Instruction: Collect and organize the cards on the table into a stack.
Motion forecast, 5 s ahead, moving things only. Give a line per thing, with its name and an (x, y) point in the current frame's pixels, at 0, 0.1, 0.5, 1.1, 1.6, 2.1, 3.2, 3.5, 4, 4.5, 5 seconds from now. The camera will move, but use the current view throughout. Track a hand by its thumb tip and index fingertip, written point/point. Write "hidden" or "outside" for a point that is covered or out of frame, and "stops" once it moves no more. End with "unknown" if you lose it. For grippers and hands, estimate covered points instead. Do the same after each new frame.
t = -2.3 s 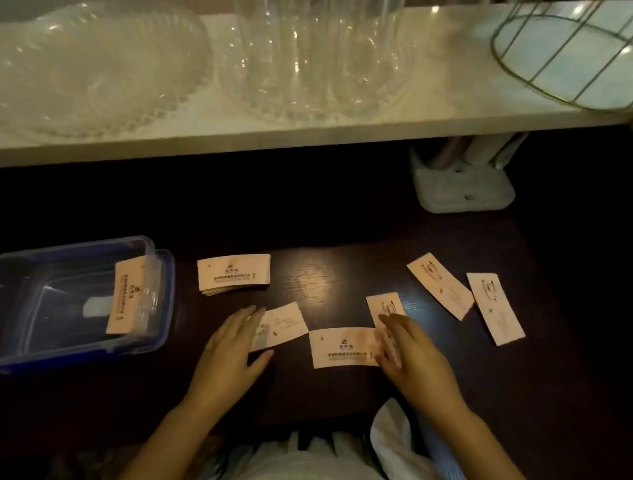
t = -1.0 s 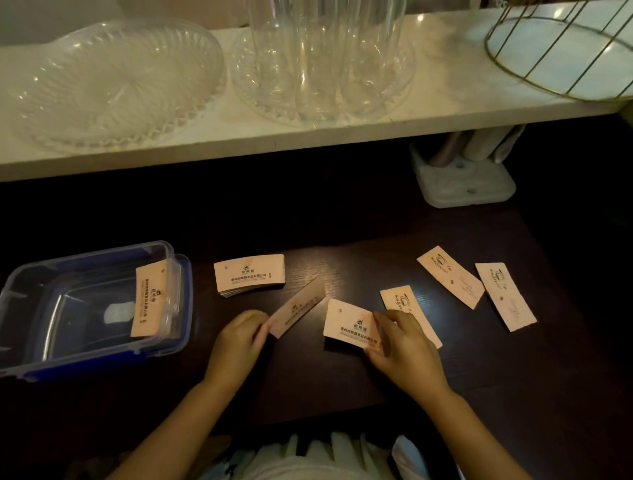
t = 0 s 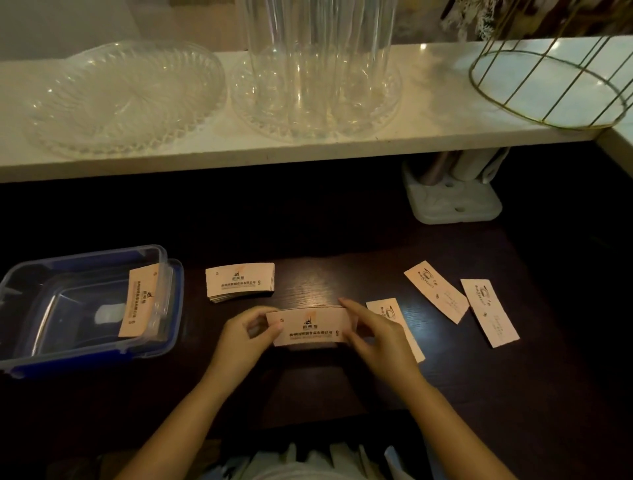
peach printed card: (298, 304) (299, 302) (306, 298) (300, 296) (329, 295) (320, 294) (339, 272) (341, 278) (321, 281) (303, 274) (320, 275)
peach printed card: (310, 327) (312, 328) (304, 323) (307, 319) (311, 317) (325, 306) hidden hidden hidden hidden hidden
peach printed card: (398, 325) (398, 325) (398, 325) (395, 313) (365, 332) (332, 331) hidden hidden hidden hidden hidden
peach printed card: (437, 292) (437, 292) (437, 292) (437, 292) (437, 292) (437, 292) (365, 322) (359, 322) (341, 319) (325, 310) hidden
peach printed card: (490, 312) (490, 312) (490, 312) (490, 312) (490, 312) (490, 312) (490, 312) (490, 312) (465, 309) (389, 302) (344, 326)
left hand: (282, 324)/(287, 314) (278, 325)/(284, 314) (273, 331)/(277, 324) (279, 328)/(283, 322) (303, 328)/(309, 322) (301, 336)/(300, 327) (318, 318)/(316, 303) (325, 321)/(321, 306) (306, 322)/(303, 312) (293, 318)/(289, 305) (306, 325)/(300, 303)
right hand: (344, 334)/(339, 295) (346, 335)/(344, 297) (381, 350)/(400, 308) (409, 342)/(406, 336) (385, 322)/(389, 318) (425, 305)/(441, 274) (377, 313)/(370, 296) (390, 298)/(402, 272) (466, 338)/(476, 333) (412, 314)/(415, 311) (355, 324)/(385, 265)

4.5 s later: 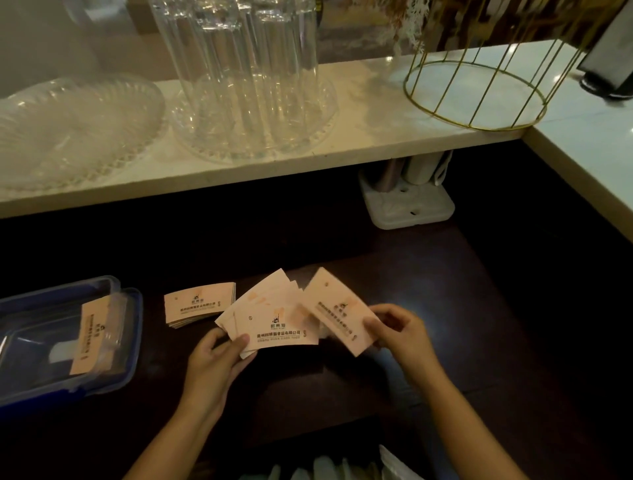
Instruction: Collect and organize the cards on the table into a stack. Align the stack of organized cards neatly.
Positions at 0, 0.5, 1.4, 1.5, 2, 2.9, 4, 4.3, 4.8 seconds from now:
peach printed card: (256, 291) (270, 291) hidden hidden hidden hidden hidden hidden hidden
peach printed card: (340, 311) (294, 340) (280, 347) (280, 348) (287, 345) (224, 324) (194, 294) (201, 300) (208, 315)
left hand: (247, 337)/(243, 324) (258, 343)/(250, 321) (252, 327)/(263, 327) (250, 329)/(263, 323) (255, 333)/(270, 333) (241, 307)/(235, 310) (167, 300)/(164, 295) (176, 309)/(156, 297) (189, 329)/(181, 306)
right hand: (364, 321)/(363, 318) (308, 337)/(334, 275) (298, 351)/(296, 320) (296, 347)/(297, 310) (305, 347)/(300, 324) (259, 338)/(259, 317) (227, 293)/(234, 281) (227, 298)/(241, 282) (230, 313)/(240, 275)

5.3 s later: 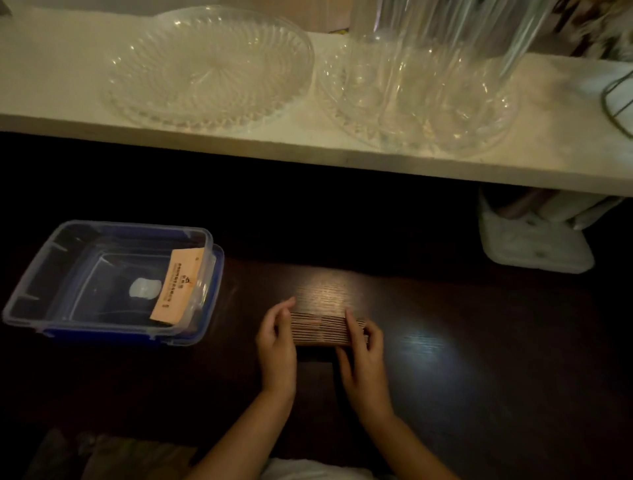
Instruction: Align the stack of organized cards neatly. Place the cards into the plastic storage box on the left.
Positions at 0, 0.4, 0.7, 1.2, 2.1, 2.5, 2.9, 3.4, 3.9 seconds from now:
stack of peach printed cards: (323, 330) (325, 336) (325, 336) (321, 303) (198, 313) (126, 277) (135, 281) (153, 287) (157, 289)
left hand: (287, 308)/(295, 295) (285, 322)/(298, 306) (287, 317)/(305, 318) (306, 310)/(285, 275) (181, 313)/(185, 300) (108, 275)/(110, 268) (125, 278)/(125, 278) (141, 280)/(150, 278) (144, 283)/(154, 282)
right hand: (337, 347)/(348, 305) (338, 348)/(354, 310) (335, 349)/(348, 308) (328, 322)/(341, 302) (210, 313)/(212, 306) (137, 285)/(159, 262) (163, 294)/(171, 256) (171, 300)/(180, 262) (167, 297)/(175, 260)

